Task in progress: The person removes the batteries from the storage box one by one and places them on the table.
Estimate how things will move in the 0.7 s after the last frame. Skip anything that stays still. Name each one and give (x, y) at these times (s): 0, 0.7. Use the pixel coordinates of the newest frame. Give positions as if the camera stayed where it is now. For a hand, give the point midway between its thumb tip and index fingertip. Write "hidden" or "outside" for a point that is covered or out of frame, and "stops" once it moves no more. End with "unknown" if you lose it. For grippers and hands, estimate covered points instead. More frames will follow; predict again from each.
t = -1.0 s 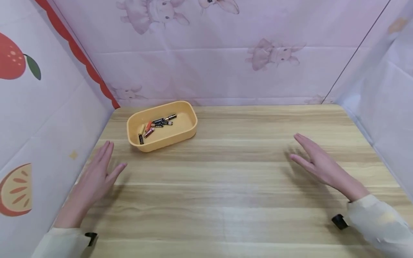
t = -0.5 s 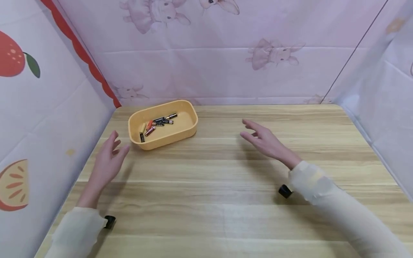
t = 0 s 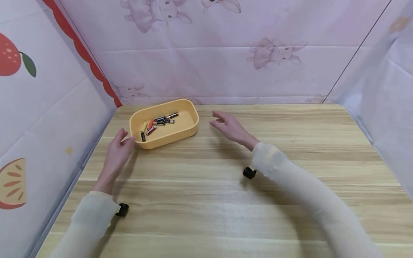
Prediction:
right hand: (209, 116) (193, 114)

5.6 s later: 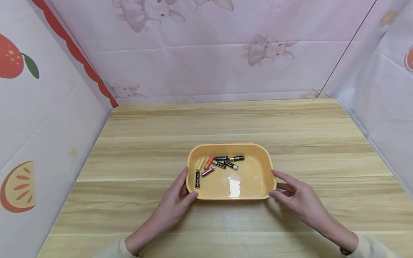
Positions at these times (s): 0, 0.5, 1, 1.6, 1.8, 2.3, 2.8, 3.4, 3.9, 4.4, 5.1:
black battery with silver end: (231, 166) (231, 166) (231, 166) (231, 166) (231, 166) (231, 166) (231, 166) (232, 170) (232, 168) (243, 146) (283, 118)
right hand: (267, 182) (269, 185) (269, 185) (266, 171) (258, 164) (236, 161) (230, 165) (230, 171) (233, 168) (246, 148) (283, 118)

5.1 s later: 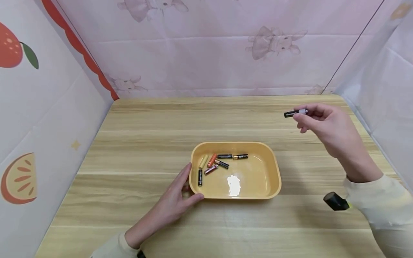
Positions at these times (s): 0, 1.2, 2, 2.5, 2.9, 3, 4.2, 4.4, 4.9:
black battery with silver end: (296, 113) (306, 116) (282, 136) (279, 139) (277, 141) (277, 141) (273, 144) stops
right hand: (288, 115) (297, 117) (275, 137) (272, 141) (272, 143) (271, 143) (268, 145) (269, 144) (273, 136)

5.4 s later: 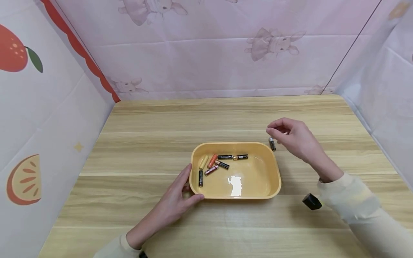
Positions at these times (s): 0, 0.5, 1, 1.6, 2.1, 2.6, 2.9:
black battery with gold end: (240, 157) (240, 157) (240, 157) (240, 162) (240, 163) (251, 144) (272, 123)
right hand: (264, 130) (241, 150) (235, 158) (238, 163) (237, 166) (249, 148) (268, 127)

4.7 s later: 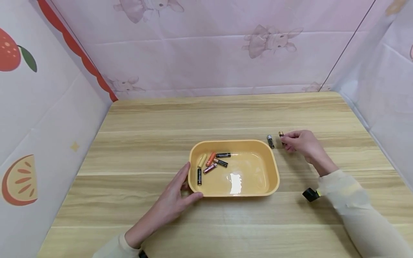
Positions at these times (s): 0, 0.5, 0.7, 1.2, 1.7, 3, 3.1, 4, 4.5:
right hand: (277, 139) (274, 143) (273, 143) (273, 143) (274, 141) (234, 137) (227, 144) (216, 161) (218, 165)

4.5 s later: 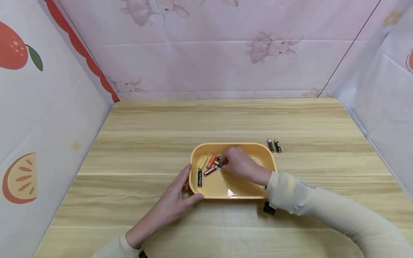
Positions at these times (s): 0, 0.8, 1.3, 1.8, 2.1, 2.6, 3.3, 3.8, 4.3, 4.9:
black battery with copper end: (221, 166) (227, 153) (251, 130) (283, 118) (293, 121) (298, 126) (288, 141) (284, 145) stops
right hand: (218, 167) (226, 156) (250, 135) (279, 123) (288, 124) (292, 129) (283, 144) stops

